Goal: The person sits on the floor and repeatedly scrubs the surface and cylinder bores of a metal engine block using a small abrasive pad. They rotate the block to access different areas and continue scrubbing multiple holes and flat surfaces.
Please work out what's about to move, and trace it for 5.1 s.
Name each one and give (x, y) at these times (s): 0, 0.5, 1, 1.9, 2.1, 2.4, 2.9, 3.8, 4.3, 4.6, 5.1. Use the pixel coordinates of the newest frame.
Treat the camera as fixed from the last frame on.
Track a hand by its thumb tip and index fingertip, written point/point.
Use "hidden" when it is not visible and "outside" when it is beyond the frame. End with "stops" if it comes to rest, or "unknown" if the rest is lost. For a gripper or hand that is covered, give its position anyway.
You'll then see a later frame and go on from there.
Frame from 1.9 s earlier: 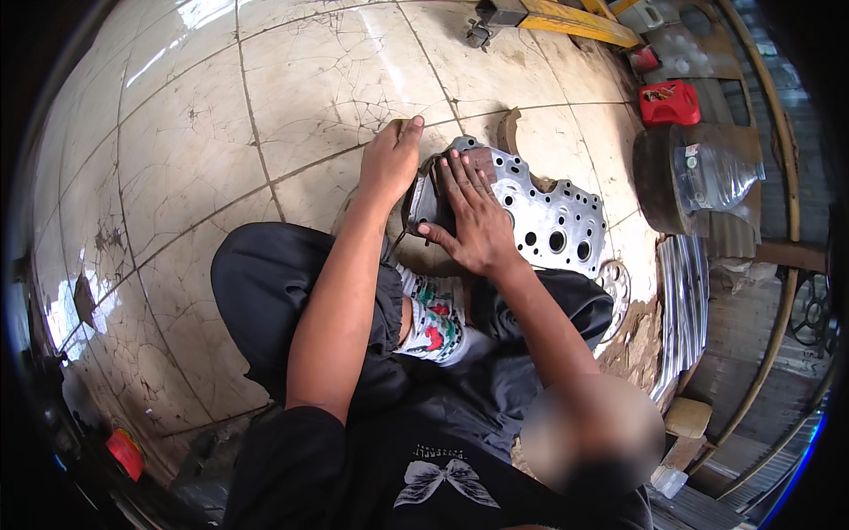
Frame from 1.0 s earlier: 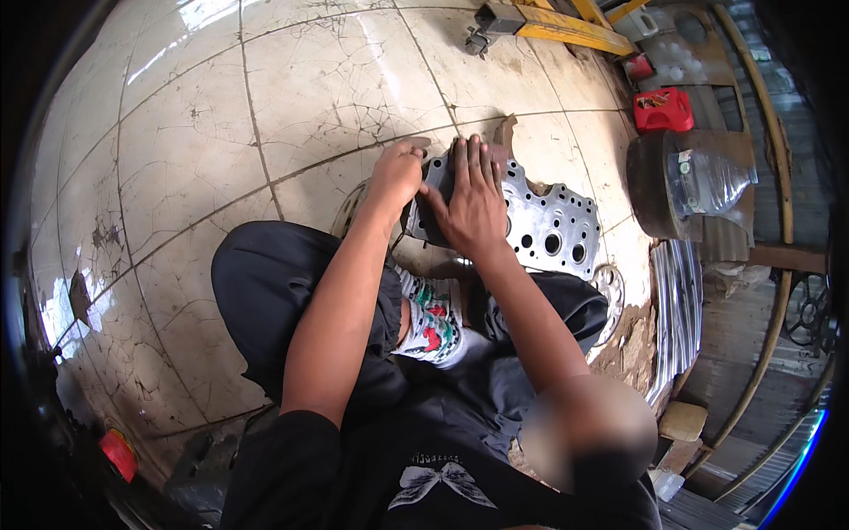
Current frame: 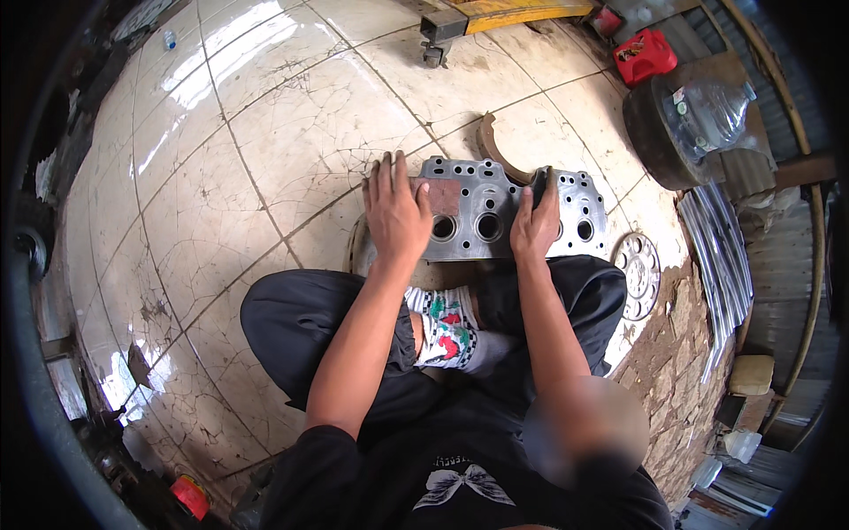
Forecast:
small reddish-brown abrasive pad: (440, 197) hidden hidden (415, 230) (424, 221) (439, 208) (464, 188) (498, 175) (514, 179) (520, 175) (534, 163)
left hand: (430, 187)/(405, 154) (467, 180)/(448, 138) (468, 222)/(450, 172) (478, 239)/(459, 194) (481, 225)/(462, 181) (495, 209)/(477, 166) (520, 198)/(504, 155) (537, 210)/(524, 168) (529, 237)/(519, 190) (537, 226)/(524, 181) (545, 209)/(540, 168)
right hand: (522, 188)/(549, 171) (503, 180)/(517, 179) (502, 175)/(515, 176) (499, 172)/(508, 177) (540, 145)/(546, 144) (556, 148)/(557, 162) (551, 147)/(551, 165) (555, 157)/(551, 167) (553, 158)/(548, 169) (553, 154)/(551, 166) (553, 149)/(550, 164)

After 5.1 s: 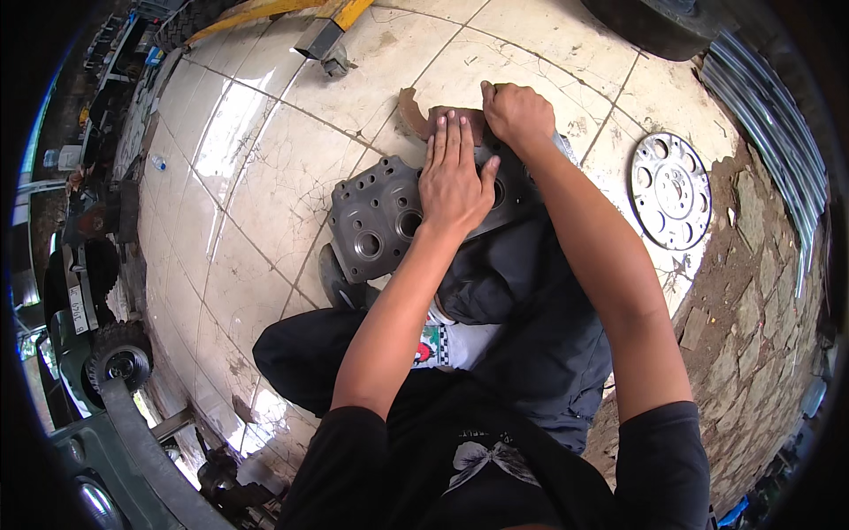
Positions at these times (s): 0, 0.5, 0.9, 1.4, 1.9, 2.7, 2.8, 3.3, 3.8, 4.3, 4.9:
small reddish-brown abrasive pad: (456, 122) (474, 117) (476, 115) (508, 122) (507, 143) (408, 218) (388, 230) (417, 228) (420, 214) (394, 229) (358, 258)
left hand: (496, 165)/(469, 122) (528, 167)/(482, 118) (525, 164)/(493, 116) (542, 176)/(532, 133) (523, 200)/(516, 150) (396, 230)/(394, 220) (361, 228)/(369, 219) (395, 223)/(401, 214) (397, 219)/(405, 211) (381, 229)/(384, 219) (344, 281)/(342, 239)
right hand: (489, 88)/(505, 101) (536, 86)/(541, 95) (538, 79)/(551, 94) (549, 75)/(545, 95) (546, 67)/(550, 92) (519, 94)/(515, 92) (442, 194)/(449, 165) (416, 216)/(430, 214) (415, 201)/(422, 192) (390, 229)/(383, 214) (348, 253)/(347, 236)

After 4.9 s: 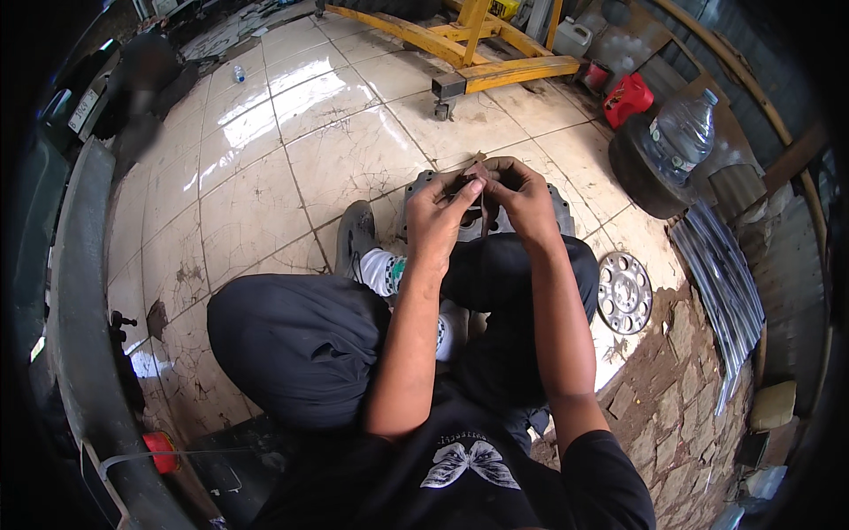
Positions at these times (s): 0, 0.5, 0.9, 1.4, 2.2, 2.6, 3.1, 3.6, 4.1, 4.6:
small reddish-brown abrasive pad: (479, 183) (470, 185) (456, 197) (519, 257) (499, 252) (537, 258) (536, 218) (473, 239) (457, 250) (462, 243)
left hand: (476, 183)/(472, 171) (464, 181)/(465, 170) (445, 189)/(442, 177) (522, 246)/(512, 232) (476, 250)/(481, 241) (483, 272)/(478, 269) (463, 186)/(461, 186) (465, 230)/(469, 229) (447, 241)/(448, 242) (452, 233)/(450, 234)
right hand: (478, 176)/(474, 172) (473, 177)/(473, 165) (470, 193)/(462, 178) (507, 269)/(517, 241) (500, 258)/(506, 240) (537, 259)/(540, 249) (534, 221)/(541, 211) (478, 230)/(471, 228) (446, 248)/(452, 246) (454, 244)/(459, 240)

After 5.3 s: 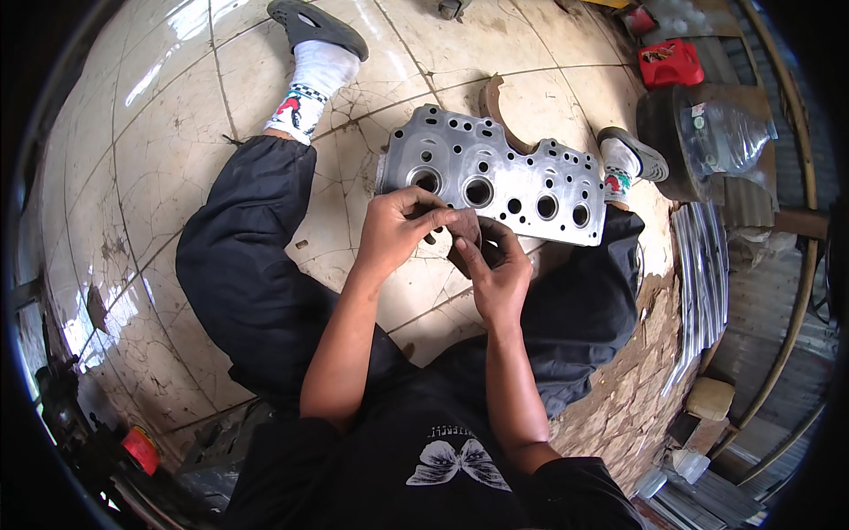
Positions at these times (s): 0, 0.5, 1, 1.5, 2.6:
small reddish-brown abrasive pad: (464, 231) (475, 231) (482, 238) (480, 249) (482, 251)
left hand: (452, 215)/(444, 212) (467, 234)/(464, 206) (474, 241)/(476, 211) (483, 267)/(487, 224) (473, 234)/(481, 210)
right hand: (458, 241)/(475, 222) (474, 238)/(477, 232) (492, 235)/(487, 230) (495, 240)/(494, 238) (495, 246)/(487, 239)

